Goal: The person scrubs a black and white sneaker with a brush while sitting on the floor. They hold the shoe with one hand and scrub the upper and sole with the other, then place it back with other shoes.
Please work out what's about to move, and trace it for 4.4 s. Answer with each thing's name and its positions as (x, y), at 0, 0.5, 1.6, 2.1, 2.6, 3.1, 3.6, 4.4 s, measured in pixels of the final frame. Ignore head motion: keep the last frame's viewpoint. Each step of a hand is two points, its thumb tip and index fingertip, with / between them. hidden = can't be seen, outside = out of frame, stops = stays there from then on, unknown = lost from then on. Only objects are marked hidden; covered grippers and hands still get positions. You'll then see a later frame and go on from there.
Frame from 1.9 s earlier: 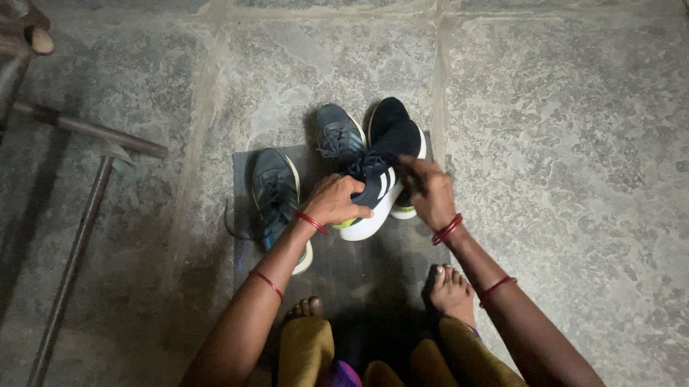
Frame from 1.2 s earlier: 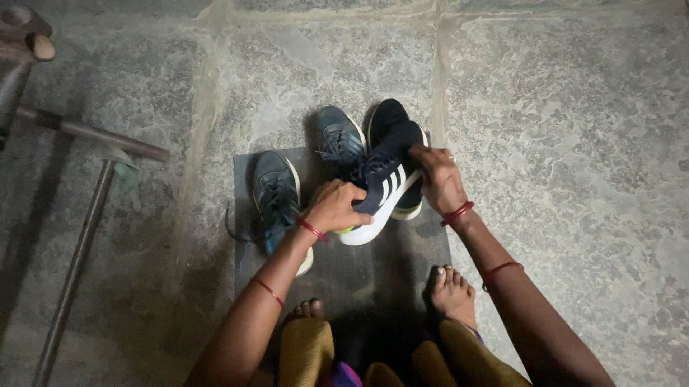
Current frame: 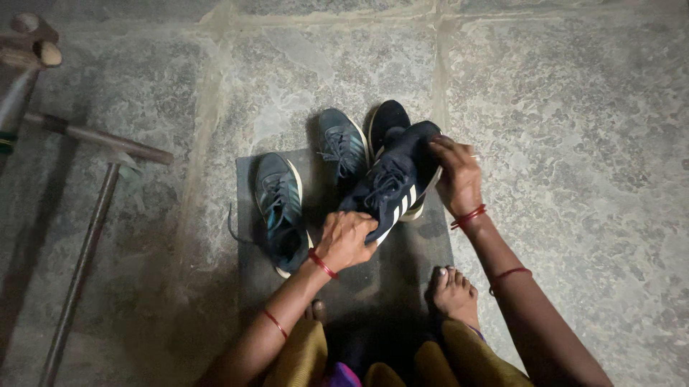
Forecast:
small dark scrubbing cloth: (433, 147) (425, 142) (421, 174) (400, 159) (427, 153) (452, 120) (432, 130) (449, 166)
right hand: (437, 161)/(430, 146) (434, 161)/(417, 146) (434, 185)/(409, 176) (412, 179)/(393, 158) (433, 164)/(418, 152) (452, 123)/(446, 104) (433, 127)/(428, 120) (454, 167)/(444, 149)

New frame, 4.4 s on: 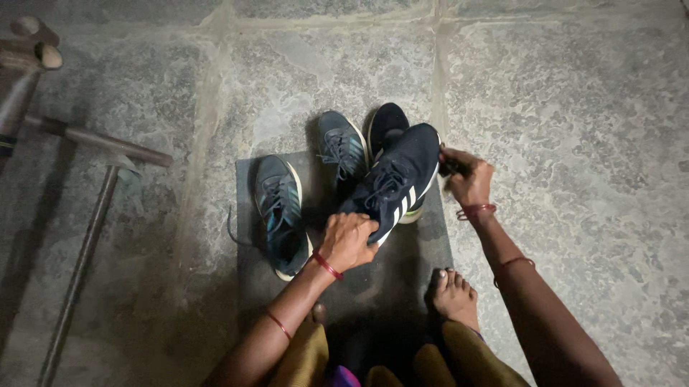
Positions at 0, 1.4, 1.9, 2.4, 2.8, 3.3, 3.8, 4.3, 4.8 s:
black sneaker with white stripes: (393, 183) (449, 164) (533, 195) (525, 195) (531, 196) (511, 186) (475, 189) (409, 180) (421, 186)
black sneaker with white stripes: (386, 129) (386, 129) (386, 129) (386, 129) (386, 129) (396, 161) (372, 177) (355, 168) (368, 186)
gray sneaker with teal stripes: (343, 158) (343, 158) (345, 165) (331, 174) (293, 188) (293, 179) stops
small dark scrubbing cloth: (450, 166) (460, 232) (508, 248) (504, 248) (509, 249) (503, 241) (484, 238) (431, 220) (451, 201)
left hand: (377, 243)/(376, 225) (436, 229)/(438, 223) (392, 188)/(368, 154) (357, 199)/(339, 166) (318, 213)/(301, 181) (407, 189)/(375, 181) (347, 205)/(350, 200) (327, 213)/(332, 197) (328, 227)/(336, 214)
right hand: (455, 167)/(445, 149) (477, 198)/(452, 202) (541, 214)/(521, 193) (531, 211)/(515, 197) (533, 211)/(518, 198) (511, 203)/(496, 200) (479, 203)/(468, 209) (417, 187)/(409, 190) (442, 192)/(438, 193)

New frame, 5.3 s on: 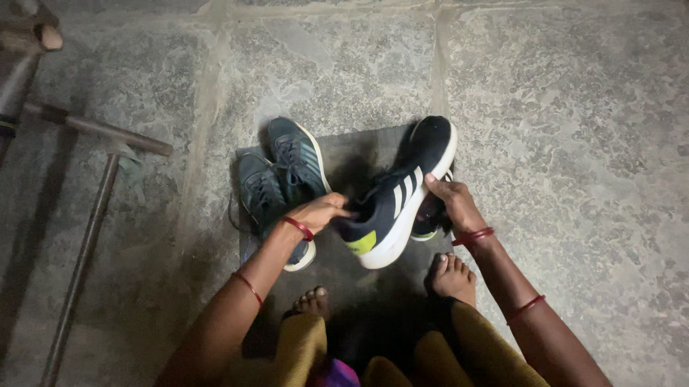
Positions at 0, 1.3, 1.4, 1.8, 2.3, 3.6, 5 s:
black sneaker with white stripes: (430, 217) (429, 184) (428, 184) (389, 189) (385, 149) stops
black sneaker with white stripes: (401, 195) (345, 166) (341, 162) (352, 160) (364, 176) (372, 183) (372, 181)
small dark scrubbing cloth: (436, 209) (449, 210) (446, 207) (396, 203) (444, 173) (415, 166) (415, 156)
left hand: (349, 215)/(339, 211) (325, 192)/(299, 178) (320, 193)/(294, 177) (332, 196)/(302, 171) (343, 199)/(309, 182) (355, 203)/(302, 188) (355, 201)/(306, 185)
right hand: (427, 178)/(420, 196) (436, 210)/(455, 207) (436, 207)/(447, 204) (391, 197)/(400, 197) (443, 170)/(455, 154) (418, 184)/(407, 174) (428, 175)/(412, 162)

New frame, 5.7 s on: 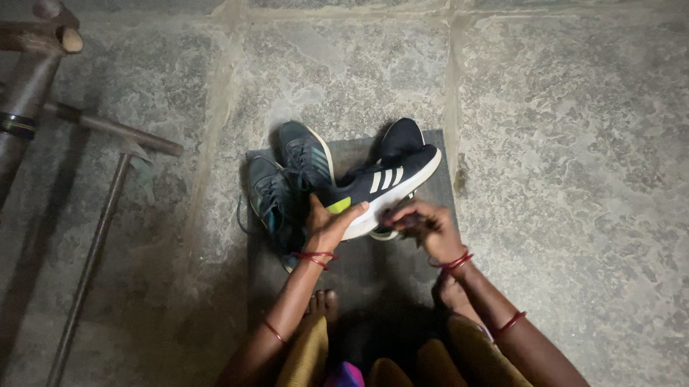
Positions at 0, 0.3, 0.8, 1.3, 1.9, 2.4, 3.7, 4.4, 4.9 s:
small dark scrubbing cloth: (399, 220) (423, 188) (406, 213) (401, 205) (400, 204) (417, 168) (398, 199) (392, 207) (387, 187)
right hand: (407, 219)/(396, 213) (429, 184)/(415, 176) (416, 208)/(398, 198) (406, 208)/(396, 196) (405, 205)/(395, 194) (424, 180)/(406, 161) (417, 210)/(394, 196) (410, 215)/(384, 203) (397, 200)/(380, 186)

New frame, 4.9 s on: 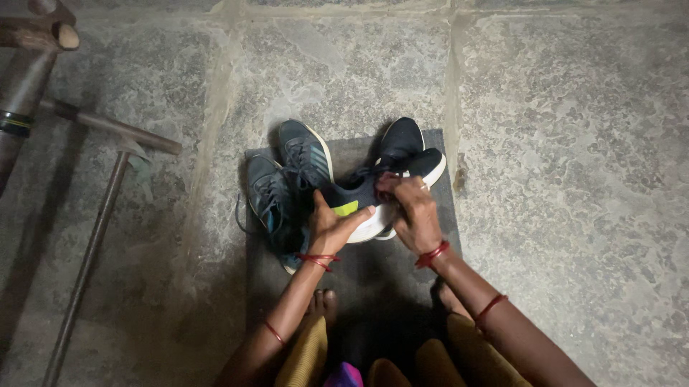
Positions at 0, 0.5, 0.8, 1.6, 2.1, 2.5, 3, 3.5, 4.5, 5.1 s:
small dark scrubbing cloth: (388, 186) (400, 179) (381, 206) (369, 208) (372, 184) (399, 177) (383, 200) (385, 185) (403, 199) (413, 195)
right hand: (398, 199)/(381, 185) (414, 187)/(393, 168) (394, 215)/(375, 205) (391, 216)/(364, 206) (379, 208)/(363, 191) (408, 190)/(395, 176) (394, 223)/(370, 206) (389, 209)/(375, 187) (409, 217)/(392, 205) (416, 203)/(403, 193)

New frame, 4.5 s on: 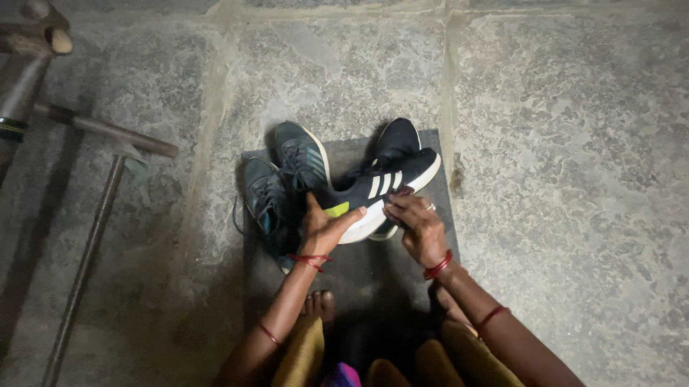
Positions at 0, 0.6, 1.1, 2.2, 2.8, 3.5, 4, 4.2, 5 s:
black sneaker with white stripes: (380, 192) (380, 191) (381, 193) (381, 193) (378, 196) (377, 197) (378, 199) (379, 199) (411, 155)
small dark scrubbing cloth: (399, 199) (409, 194) (432, 168) (418, 195) (438, 177) (438, 179) (444, 187) (443, 184) (487, 144)
left hand: (362, 211)/(312, 193) (363, 211)/(307, 193) (363, 212)/(314, 192) (363, 212)/(310, 191) (357, 216)/(316, 192) (355, 218)/(304, 191) (355, 220)/(325, 190) (355, 223)/(326, 189) (368, 220)/(336, 174)
right hand: (406, 216)/(389, 204) (412, 202)/(399, 193) (438, 181)/(433, 164) (425, 206)/(412, 197) (440, 178)/(436, 164) (440, 183)/(433, 169) (443, 178)/(445, 175) (435, 172)/(447, 173) (468, 141)/(491, 132)

